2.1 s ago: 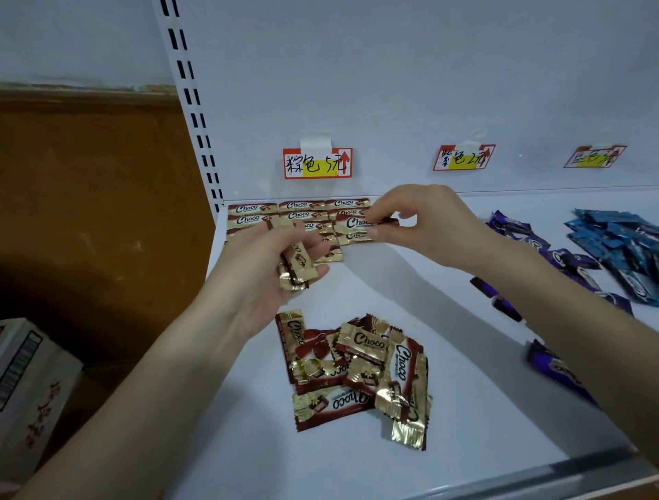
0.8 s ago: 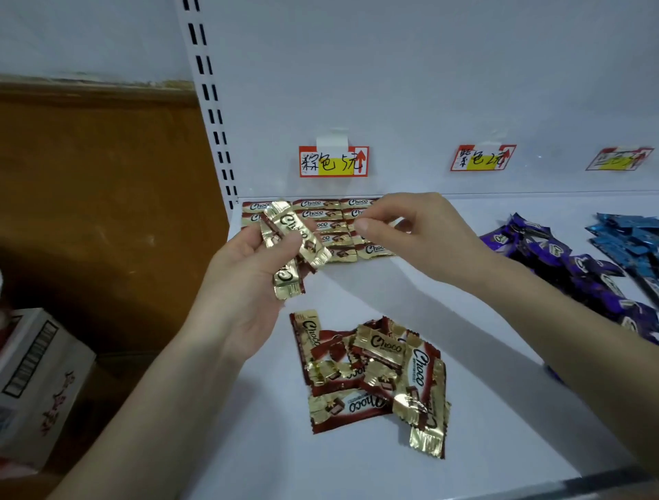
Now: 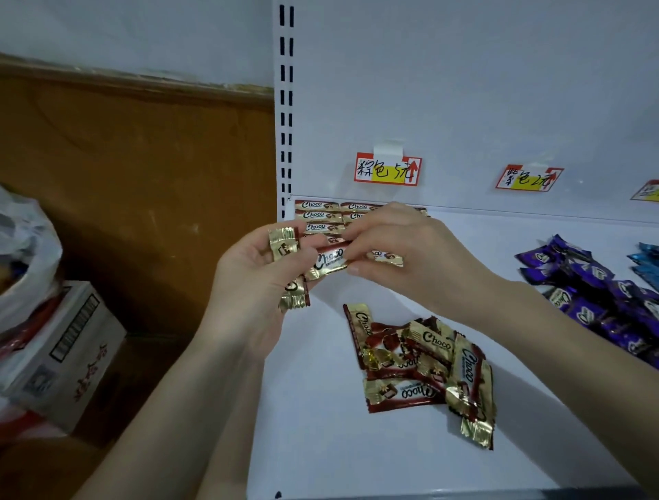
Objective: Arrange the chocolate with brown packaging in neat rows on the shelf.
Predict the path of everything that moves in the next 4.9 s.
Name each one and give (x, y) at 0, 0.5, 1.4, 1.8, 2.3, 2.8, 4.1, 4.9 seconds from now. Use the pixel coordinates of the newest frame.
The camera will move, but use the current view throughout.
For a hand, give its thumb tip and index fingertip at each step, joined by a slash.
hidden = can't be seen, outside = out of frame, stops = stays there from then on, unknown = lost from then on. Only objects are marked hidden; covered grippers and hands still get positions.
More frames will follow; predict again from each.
brown and gold Choco bar: (329, 259) (323, 279) (316, 272) (329, 275) stops
brown and gold Choco bar: (289, 267) (252, 287) (256, 277) (300, 248) (363, 239) (371, 229) (380, 276) (378, 271)
left hand: (317, 246)/(312, 222) (249, 249)/(252, 243) (254, 239)/(258, 240) (287, 222)/(292, 212) (342, 227)/(349, 225) (356, 245)/(352, 224) (400, 365)/(398, 320) (399, 365)/(399, 320)
right hand: (344, 261)/(342, 255) (332, 283)/(327, 274) (322, 271)/(319, 271) (347, 223)/(340, 227) (380, 242)/(377, 232) (396, 220)/(408, 229) (381, 274)/(376, 270) (376, 266)/(370, 263)

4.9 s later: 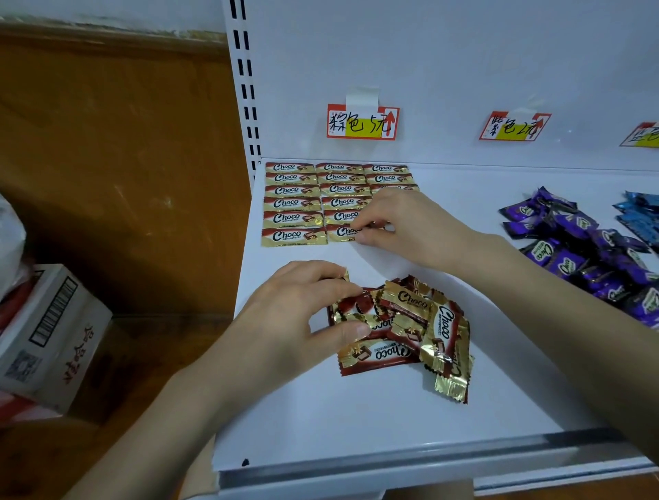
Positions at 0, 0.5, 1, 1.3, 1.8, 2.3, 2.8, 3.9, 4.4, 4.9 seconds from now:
large bunch of Choco bars: (409, 324) (409, 324) (409, 324) (429, 324) (374, 277) (278, 258) (321, 266) (325, 284) (354, 287) (364, 288)
small bunch of Choco bars: (378, 355) (378, 355) (378, 355) (378, 355) (378, 355) (348, 359) (423, 339) (431, 331) (466, 281) hidden
left hand: (372, 326)/(375, 281) (369, 327)/(375, 281) (436, 334)/(376, 250) (494, 357)/(397, 279) (393, 302)/(363, 236) (310, 267)/(291, 254) (357, 281)/(343, 250) (373, 290)/(368, 266) (415, 276)/(396, 245) (411, 282)/(407, 244)
right hand: (352, 227)/(346, 225) (348, 221)/(344, 218) (408, 239)/(402, 243) (452, 329)/(439, 304) (446, 325)/(442, 297) (348, 376)/(340, 329) (431, 343)/(425, 333) (428, 346)/(430, 317) (449, 293)/(455, 300) (486, 286)/(437, 239)

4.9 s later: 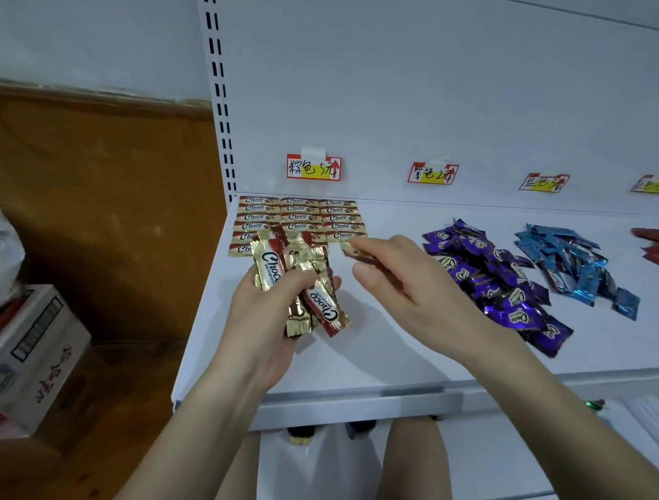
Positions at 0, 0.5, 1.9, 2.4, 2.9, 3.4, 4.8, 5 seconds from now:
large bunch of Choco bars: (291, 276) (312, 281) (272, 253) (275, 254) (274, 256) (273, 258) (213, 278) (204, 281)
brown and gold Choco bar: (360, 254) (374, 273) (357, 265) (354, 253) (348, 248) (347, 248) (353, 247) (353, 247)
brown and gold Choco bar: hidden hidden hidden hidden hidden hidden (270, 251) (257, 264)
left hand: (319, 268)/(317, 244) (344, 283)/(340, 253) (293, 240)/(279, 222) (296, 244)/(282, 225) (295, 245)/(283, 226) (292, 247)/(278, 229) (257, 271)/(237, 245) (246, 274)/(229, 252)
right hand: (352, 263)/(334, 239) (353, 284)/(343, 238) (353, 266)/(352, 264) (350, 257)/(347, 250) (346, 259)/(346, 245) (346, 257)/(344, 241) (263, 260)/(271, 256) (264, 268)/(261, 249)

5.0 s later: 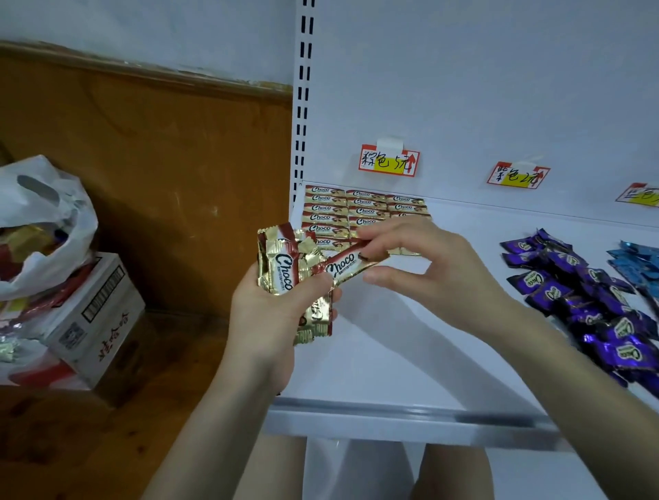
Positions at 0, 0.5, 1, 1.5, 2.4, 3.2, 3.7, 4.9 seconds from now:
large bunch of Choco bars: (295, 276) (262, 282) (263, 282) (268, 282) (323, 246) (341, 253) (329, 248) (300, 275)
brown and gold Choco bar: (347, 264) (327, 258) (320, 257) (321, 255) hidden hidden hidden (344, 255)
brown and gold Choco bar: hidden hidden hidden hidden (387, 246) (397, 234) (403, 260) (389, 248)
left hand: (333, 273)/(315, 247) (288, 261)/(271, 247) (290, 261)/(272, 246) (288, 256)/(282, 248) (358, 223)/(352, 204) (387, 249)/(364, 210) (366, 243)/(349, 215) (329, 254)/(315, 238)
right hand: (359, 270)/(355, 249) (330, 265)/(330, 260) (328, 259)/(327, 261) (325, 246)/(323, 246) (390, 252)/(375, 237) (412, 224)/(416, 217) (379, 264)/(387, 252) (398, 249)/(391, 243)

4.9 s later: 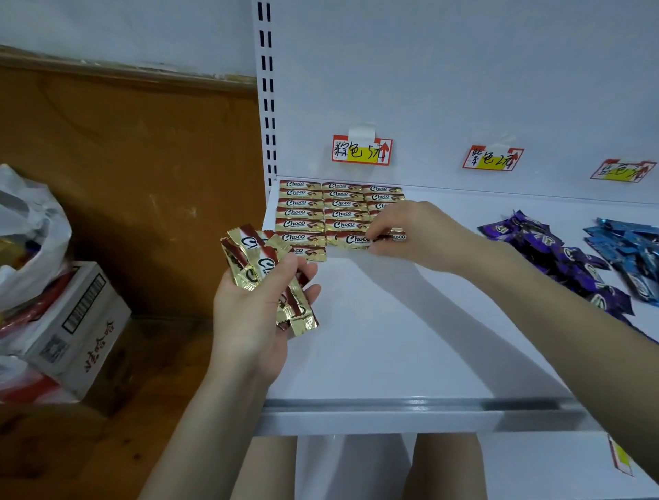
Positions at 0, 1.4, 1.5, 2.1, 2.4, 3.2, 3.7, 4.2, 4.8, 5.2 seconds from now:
large bunch of Choco bars: (268, 273) (262, 279) (262, 279) (260, 281) (261, 280) (283, 280) (323, 263) (321, 266) (344, 273) (359, 271)
brown and gold Choco bar: (362, 240) (352, 252) stops
brown and gold Choco bar: hidden hidden hidden hidden hidden hidden (382, 266) (397, 262) (440, 277) (408, 265)
left hand: (295, 250)/(283, 235) (287, 256)/(273, 241) (286, 257)/(272, 241) (283, 258)/(270, 244) (286, 256)/(271, 240) (297, 257)/(299, 241) (357, 246)/(345, 213) (360, 258)/(340, 224) (386, 267)/(368, 225) (393, 260)/(375, 226)
right hand: (371, 241)/(364, 235) (349, 248)/(344, 244) (333, 248)/(323, 241) (309, 256)/(306, 257) (356, 244)/(349, 239) (359, 232)/(352, 231) (381, 274)/(391, 266) (411, 269)/(404, 244) (419, 235)/(416, 238) (405, 290)/(405, 268)

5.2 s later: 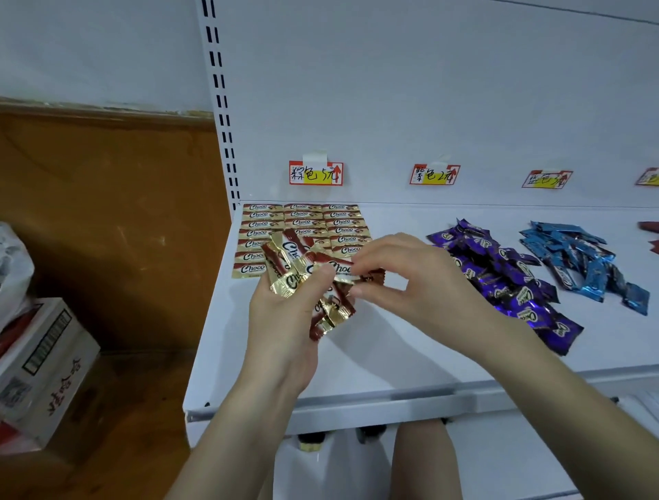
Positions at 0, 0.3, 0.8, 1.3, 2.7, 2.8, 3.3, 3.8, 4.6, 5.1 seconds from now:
large bunch of Choco bars: (306, 279) (297, 279) (285, 290) (283, 290) (258, 298) (258, 298) (262, 298) (261, 297) (215, 296) (179, 312)
brown and gold Choco bar: (348, 270) (376, 255) (361, 263) (357, 262) hidden hidden (356, 262) (357, 261) (352, 264) hidden
brown and gold Choco bar: hidden hidden hidden hidden hidden hidden hidden hidden (279, 297) (264, 299)
left hand: (334, 267)/(318, 239) (319, 258)/(312, 241) (299, 273)/(288, 252) (295, 275)/(286, 254) (269, 280)/(260, 262) (270, 280)/(260, 261) (274, 279)/(263, 261) (275, 277)/(260, 259) (251, 289)/(236, 257) (206, 296)/(189, 273)
right hand: (345, 292)/(347, 273) (380, 262)/(374, 255) (366, 266)/(356, 263) (362, 263)/(354, 264) (321, 265)/(312, 266) (322, 265)/(312, 268) (359, 262)/(351, 259) (354, 263)/(347, 252) (280, 306)/(278, 286) (264, 305)/(263, 301)

